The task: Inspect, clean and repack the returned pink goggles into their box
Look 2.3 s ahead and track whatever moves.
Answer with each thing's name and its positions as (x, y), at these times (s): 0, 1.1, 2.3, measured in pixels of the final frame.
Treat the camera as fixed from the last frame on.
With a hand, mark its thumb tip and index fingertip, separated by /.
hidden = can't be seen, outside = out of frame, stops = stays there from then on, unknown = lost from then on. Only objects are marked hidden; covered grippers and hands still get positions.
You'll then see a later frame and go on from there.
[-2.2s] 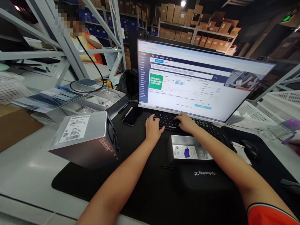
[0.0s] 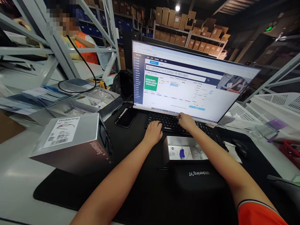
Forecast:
right hand: (177, 119)/(177, 119) (174, 122)/(171, 124) (217, 146)/(212, 146)

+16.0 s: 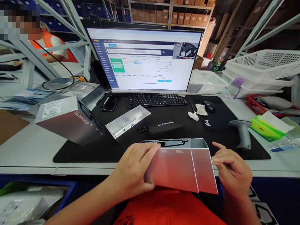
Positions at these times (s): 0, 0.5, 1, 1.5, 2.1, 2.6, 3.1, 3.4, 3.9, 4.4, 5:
silver slide-out box with goggles print: (178, 166) (156, 166) (157, 167) (162, 158) (164, 160) (156, 145) (147, 146) (147, 146) (147, 146) (150, 143) (156, 146)
white packet with purple print: (124, 130) (124, 130) (124, 130) (124, 130) (124, 130) (124, 130) (122, 131) (121, 130) (126, 113) (193, 132) (176, 139)
left hand: (149, 174)/(161, 146) (144, 181)/(150, 185) (134, 184)/(144, 149) (128, 181)/(139, 141) (131, 183)/(136, 147) (130, 172)/(135, 141) (119, 142)/(120, 136) (122, 144)/(123, 139) (124, 142)/(122, 138) (125, 156)/(127, 140) (134, 163)/(139, 142)
right hand: (213, 159)/(214, 162) (186, 181)/(188, 141) (185, 178)/(185, 162) (191, 161)/(188, 150) (195, 159)/(195, 151) (150, 110)/(150, 116) (126, 130)/(132, 129) (123, 130)/(129, 129) (130, 116)/(134, 114) (197, 137)/(194, 134) (175, 149)/(179, 148)

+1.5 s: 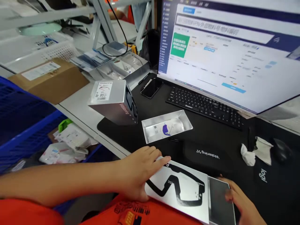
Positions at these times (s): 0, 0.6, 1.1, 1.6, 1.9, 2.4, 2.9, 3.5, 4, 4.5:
open silver inner tray: (167, 126) (167, 126) (167, 126) (163, 125) (164, 126) (161, 124) (169, 122) stops
silver slide-out box with goggles print: (185, 191) (188, 198) (189, 185) (179, 180) (179, 180) (179, 180) (183, 180) (186, 180) (192, 182) (191, 183)
white packet with purple print: (163, 130) (163, 130) (163, 130) (155, 133) (155, 132) (168, 124) (250, 210) (209, 182) hidden hidden
left hand: (146, 202)/(169, 160) (149, 207)/(165, 169) (150, 191)/(166, 160) (150, 152)/(151, 142) (152, 155)/(153, 144) (154, 154)/(152, 143) (152, 176)/(158, 155) (156, 180)/(168, 159) (149, 182)/(166, 159) (156, 185)/(164, 158)
right hand: (218, 216)/(222, 203) (228, 223)/(233, 215) (204, 143)/(197, 144) (157, 131)/(162, 130) (154, 130)/(159, 129) (170, 125)/(173, 121) (259, 224)/(250, 205) (207, 195)/(210, 192) (243, 201)/(255, 217) (279, 155)/(289, 149)

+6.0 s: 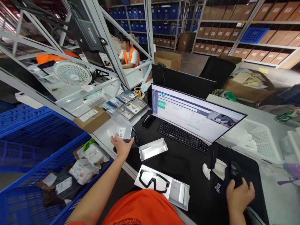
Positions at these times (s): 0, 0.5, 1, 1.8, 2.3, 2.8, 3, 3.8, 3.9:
silver box sleeve with barcode label: (127, 135) (135, 137) (156, 147) (144, 135) (130, 131) (133, 131) stops
open silver inner tray: (153, 149) (153, 149) (153, 149) (153, 149) (153, 149) (158, 147) (154, 147) (149, 141) (150, 141)
gray barcode scanner: (255, 217) (219, 205) (180, 193) outside outside outside outside outside outside
left hand: (133, 138)/(116, 133) (139, 146)/(124, 136) (163, 165)/(153, 153) (147, 145)/(130, 132) (134, 135)/(118, 130) (153, 157)/(152, 152) (151, 157)/(150, 158) (153, 149)/(151, 144) (160, 154)/(160, 147)

